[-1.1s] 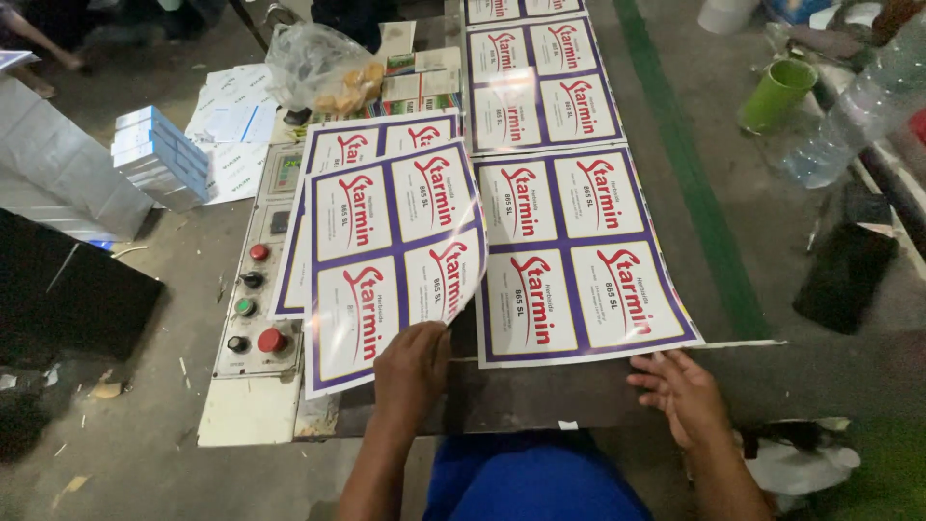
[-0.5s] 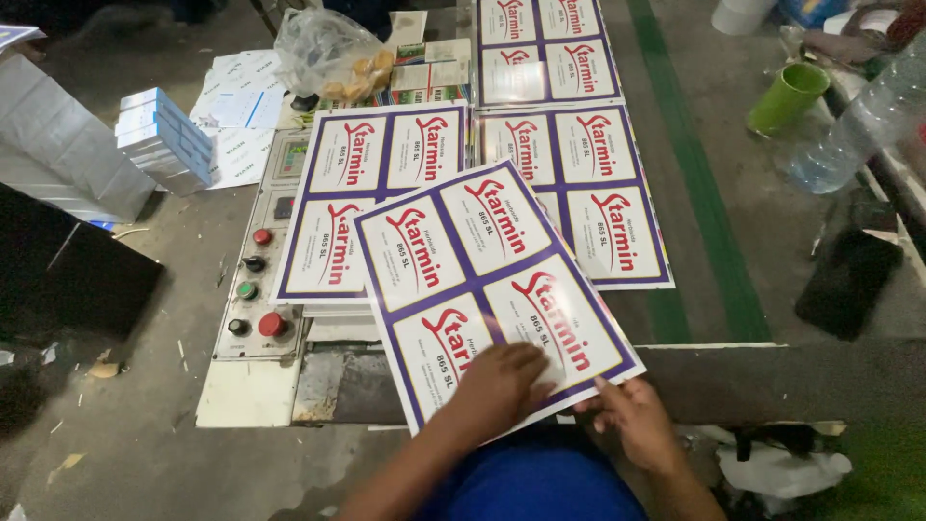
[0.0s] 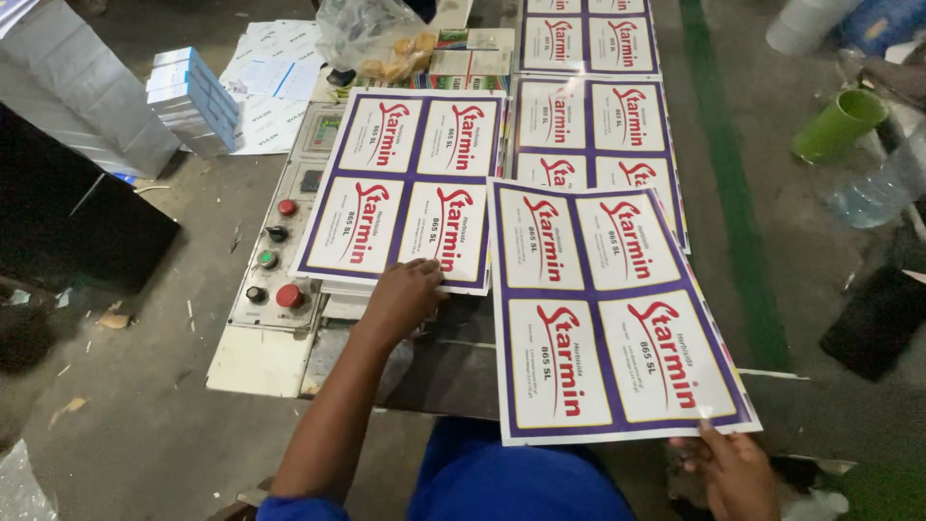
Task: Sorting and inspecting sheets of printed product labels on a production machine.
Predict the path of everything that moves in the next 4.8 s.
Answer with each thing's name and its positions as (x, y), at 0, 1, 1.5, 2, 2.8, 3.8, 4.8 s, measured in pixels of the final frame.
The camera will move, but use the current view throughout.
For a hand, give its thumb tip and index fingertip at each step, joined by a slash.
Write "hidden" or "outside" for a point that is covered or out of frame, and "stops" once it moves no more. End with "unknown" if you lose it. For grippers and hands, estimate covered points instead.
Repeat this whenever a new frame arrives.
Starmin label sheet: (605, 301) (606, 263) (593, 135) stops
Starmin label sheet: (409, 181) (431, 215) (498, 272) (570, 282) (615, 298) (610, 107) (610, 107)
Starmin label sheet: hidden (422, 132) (422, 132) (422, 132) (412, 169) (519, 276) (640, 292)
left hand: (444, 299)/(438, 278) (466, 301)/(460, 303) (570, 387)/(562, 378) (502, 303)/(499, 288) (437, 252)/(434, 251) (581, 392)/(575, 381) (431, 266)/(425, 269)
right hand: (705, 425)/(697, 416) (686, 375)/(681, 366) (614, 393)/(601, 374) (659, 401)/(651, 392) (719, 433)/(713, 423) (615, 390)/(598, 378) (726, 421)/(720, 418)

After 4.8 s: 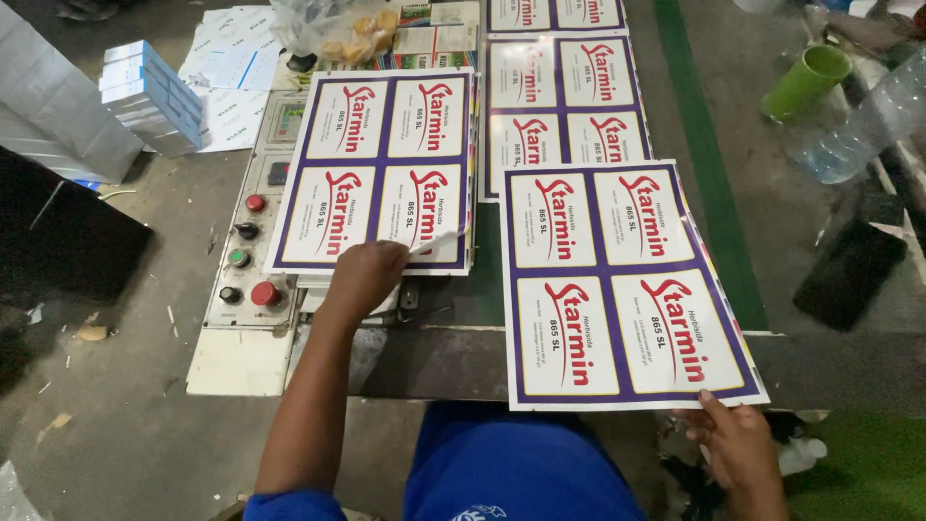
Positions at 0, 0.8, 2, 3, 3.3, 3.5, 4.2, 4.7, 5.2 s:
Starmin label sheet: (613, 275) (577, 246) (562, 47) (562, 47) (562, 47) (562, 47) (562, 47) (562, 47) hidden
Starmin label sheet: (382, 166) (414, 211) (594, 271) (584, 255) (578, 211) stops
Starmin label sheet: hidden (369, 102) (369, 102) (415, 203) (419, 213) (448, 241) (567, 269) (601, 277) (580, 261)
left hand: (407, 261)/(401, 264) (448, 290)/(442, 289) (423, 276)/(406, 251) (437, 278)/(434, 277) (459, 305)/(456, 301) (516, 350)/(512, 343) (433, 265)/(425, 250) (421, 277)/(413, 255) (406, 248)/(402, 251)
right hand: (705, 395)/(699, 391) (656, 352)/(652, 344) (689, 391)/(682, 382) (654, 369)/(647, 361) (644, 342)/(635, 335) (603, 366)/(591, 350) (669, 383)/(659, 375) (698, 398)/(689, 388) (662, 382)/(655, 375)

